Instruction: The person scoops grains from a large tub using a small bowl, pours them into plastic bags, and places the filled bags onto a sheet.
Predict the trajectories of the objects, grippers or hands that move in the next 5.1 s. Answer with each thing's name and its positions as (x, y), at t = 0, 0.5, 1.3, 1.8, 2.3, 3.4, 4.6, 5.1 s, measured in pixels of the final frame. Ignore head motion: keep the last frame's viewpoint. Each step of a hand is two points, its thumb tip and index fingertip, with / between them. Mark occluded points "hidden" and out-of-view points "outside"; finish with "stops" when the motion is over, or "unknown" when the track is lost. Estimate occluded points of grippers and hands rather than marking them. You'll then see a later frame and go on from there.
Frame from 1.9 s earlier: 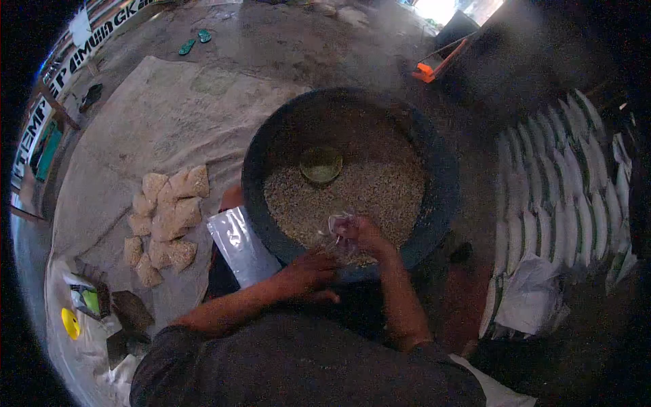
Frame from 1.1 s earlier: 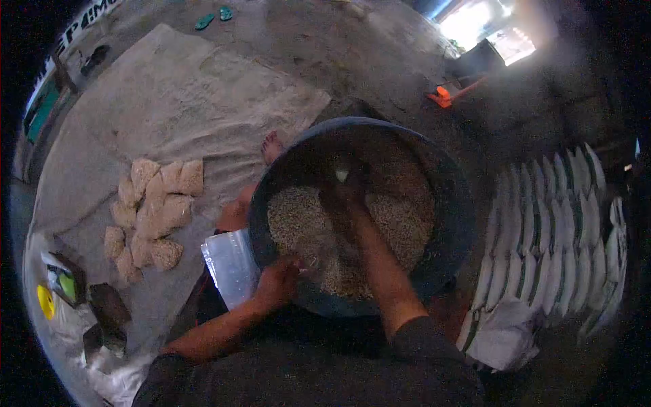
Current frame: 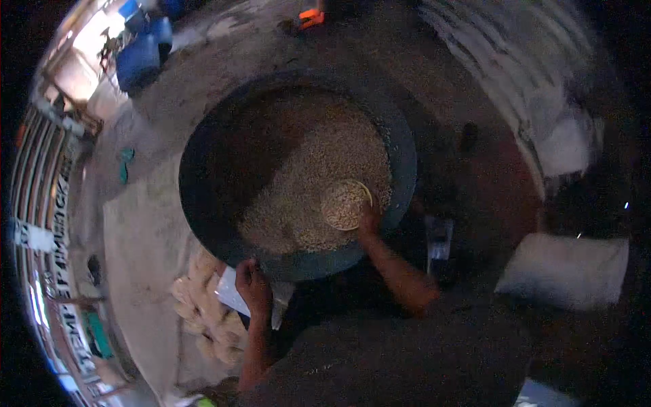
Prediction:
small pale yellow bowl: (346, 205) (338, 205) (338, 237) (330, 230) (347, 222) (264, 187) stops
clear plastic bag: (254, 267) (230, 256) (299, 227) (281, 226) (312, 231) (316, 226) (253, 236) (195, 342)
left hand: (251, 260)/(258, 266) (227, 246)/(226, 245) (295, 226)/(301, 222) (289, 224)/(296, 220) (306, 227)/(311, 224) (293, 230)/(291, 226) (233, 220)/(219, 210) (184, 334)/(181, 335)
right hand: (366, 197)/(369, 189) (355, 199)/(360, 188) (339, 215)/(326, 227) (328, 210)/(324, 218) (333, 203)/(341, 204) (324, 206)/(321, 194) (264, 205)/(252, 218) (244, 267)/(250, 260)

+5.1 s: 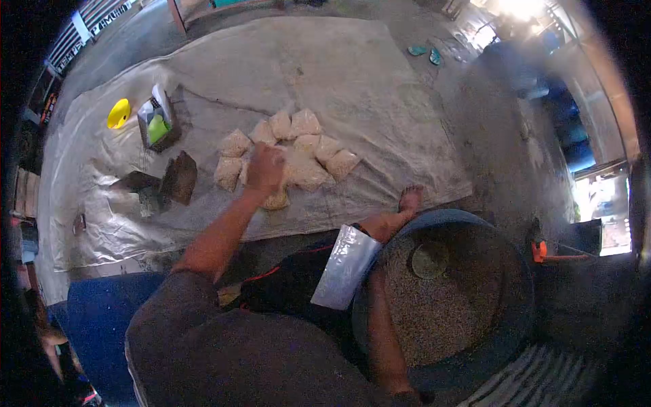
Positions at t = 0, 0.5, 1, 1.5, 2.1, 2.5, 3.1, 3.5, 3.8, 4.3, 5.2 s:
small pale yellow bowl: (428, 259) (428, 259) (428, 259) (428, 259) (428, 255) (451, 285) (415, 302) (430, 328) (399, 350) (402, 343) (409, 346)
clear plastic bag: (264, 168) (267, 143) stops
clear plastic bag: hidden hidden (384, 268) (433, 331) (414, 319) (411, 302) (387, 293) (420, 313) (420, 328) (437, 314) (428, 308)
clear plastic bag: hidden hidden hidden (405, 332) hidden hidden (380, 331) stops
left hand: (279, 158)/(276, 152) (347, 224)/(346, 206) (352, 311)/(366, 301) (418, 328)/(416, 316) (398, 319)/(388, 319) (396, 308)/(389, 309) (399, 290)/(393, 288) (421, 319)/(424, 312) (418, 331)/(418, 329) (426, 327)/(427, 324) (415, 322)/(417, 319)
right hand: (370, 257)/(371, 255) (412, 321)/(423, 314) (381, 285)/(390, 272) (435, 334)/(437, 330) (431, 264)/(441, 263) (455, 279)/(468, 278) (427, 320)/(422, 315) (450, 355)/(443, 336) (426, 356)/(415, 345) (431, 346)/(421, 337) (429, 328)/(429, 324)

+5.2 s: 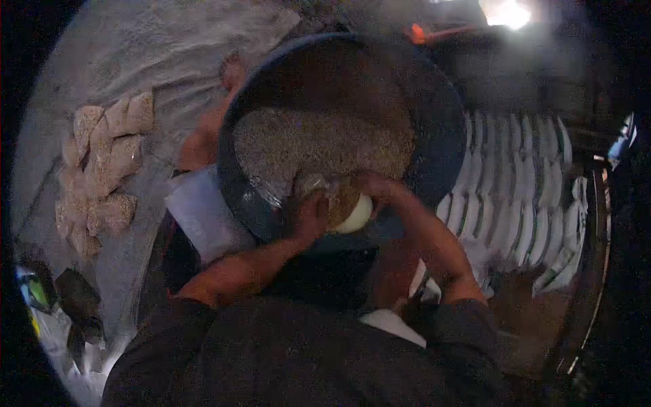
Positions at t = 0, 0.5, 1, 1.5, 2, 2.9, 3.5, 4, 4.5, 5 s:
small pale yellow bowl: (349, 209) (301, 129) (301, 129) (301, 129) (301, 129) (301, 129) (291, 123) (278, 121) (329, 191) (359, 189)
clear plastic bag: (323, 191) (321, 195) (316, 187) (344, 146) (330, 171) (98, 174) stops
clear plastic bag: (267, 191) (267, 191) hidden hidden hidden (292, 194) (271, 188) (291, 189) (258, 170) (274, 151)
left hand: (328, 196)/(328, 190) (327, 189)/(323, 188) (335, 198)/(327, 193) (390, 186)/(394, 171) (390, 200)/(385, 176) (173, 158)/(161, 141) (272, 208)/(271, 215) (298, 210)/(285, 212) (276, 207)/(273, 217) (290, 161)/(295, 145)
right hand: (350, 186)/(347, 178) (324, 199)/(328, 189) (342, 195)/(352, 184) (432, 201)/(424, 180) (375, 207)/(350, 186) (309, 206)/(310, 201) (303, 125)/(308, 122) (299, 104)/(293, 103) (350, 198)/(355, 188) (403, 213)/(379, 195)

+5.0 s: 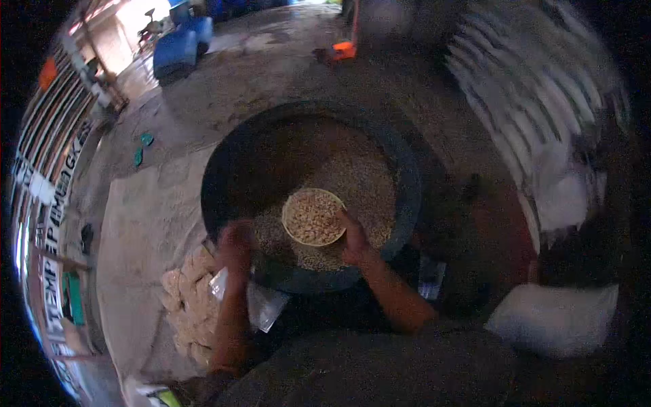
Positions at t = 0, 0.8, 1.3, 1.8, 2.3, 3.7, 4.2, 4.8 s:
small pale yellow bowl: (314, 217) (342, 247) (348, 243) (348, 235) (273, 203) stops
clear plastic bag: (249, 234) (304, 236) (331, 242) (321, 238) (324, 242) (158, 328) (166, 326) (166, 326)
clear plastic bag: hidden hidden hidden hidden hidden hidden (226, 292) (276, 264)
left hand: (246, 234)/(244, 225) (303, 230)/(309, 227) (321, 242)/(323, 239) (317, 242)/(316, 235) (301, 242)/(298, 239) (154, 329)/(156, 333) (219, 293)/(208, 288) (256, 246)/(266, 245)
right hand: (341, 208)/(326, 210) (347, 228)/(341, 233) (340, 223)/(349, 226) (330, 215)/(337, 214) (330, 223)/(332, 213) (290, 249)/(297, 238) (254, 292)/(249, 275) (278, 247)/(280, 243)

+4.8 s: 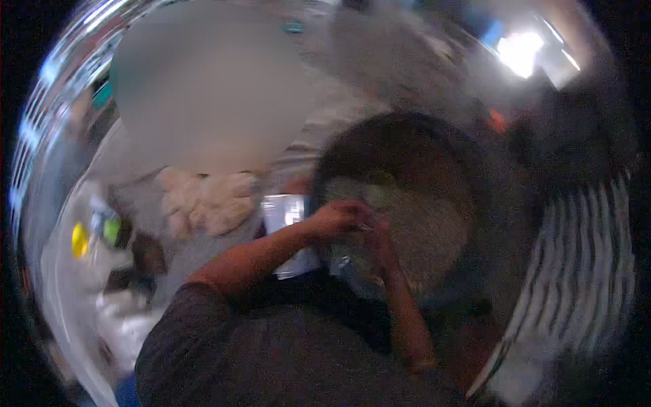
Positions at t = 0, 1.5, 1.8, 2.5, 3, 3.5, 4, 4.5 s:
small pale yellow bowl: (377, 188) (383, 241) (399, 242) (406, 277) (407, 259) (394, 197) stops
clear plastic bag: (356, 244) (337, 235) (341, 225) (393, 260) (377, 241) (378, 264) (377, 241) (428, 231)
left hand: (364, 220)/(365, 223) (345, 240)/(344, 245) (359, 237)/(357, 225) (396, 260)/(400, 254) (384, 244)/(387, 240) (378, 249)/(377, 246) (369, 231)/(368, 224) (440, 233)/(453, 225)
right hand: (372, 233)/(368, 228) (401, 248)/(397, 246) (429, 251)/(411, 239) (415, 258)/(413, 259) (412, 246)/(414, 243) (381, 267)/(390, 264) (406, 236)/(412, 230) (460, 261)/(455, 241)

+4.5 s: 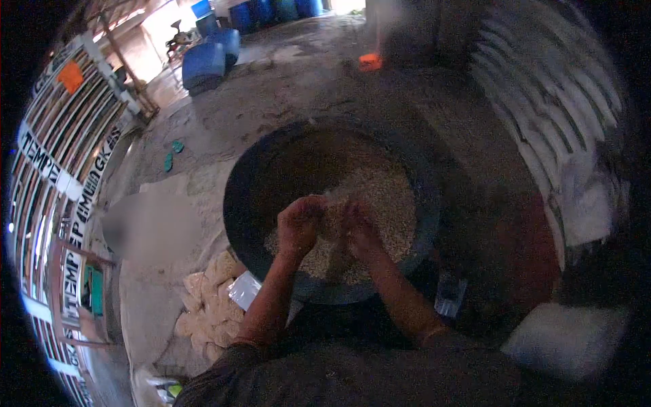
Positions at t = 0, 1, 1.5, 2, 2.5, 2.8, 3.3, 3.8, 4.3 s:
small pale yellow bowl: (311, 209) (311, 209) (311, 209) (311, 209) (309, 211) (300, 182) (317, 225) (317, 232) (361, 260)
clear plastic bag: (334, 214) (192, 264) stops
clear plastic bag: hidden hidden (247, 293) (271, 277) (304, 265) (302, 263) (293, 265) (294, 255) (324, 258)
left hand: (317, 215)/(320, 200) (185, 269)/(184, 270) (238, 293)/(227, 282) (265, 257)/(278, 258) (300, 276)/(302, 274) (302, 285)/(303, 284) (294, 276)/(294, 277) (303, 254)/(297, 248) (327, 247)/(332, 244)
right hand: (368, 213)/(349, 203) (309, 280)/(311, 266) (291, 278)/(287, 265) (278, 276)/(271, 263) (310, 210)/(317, 212) (298, 174)/(300, 176) (327, 223)/(330, 221) (340, 221)/(325, 224) (362, 236)/(359, 242)

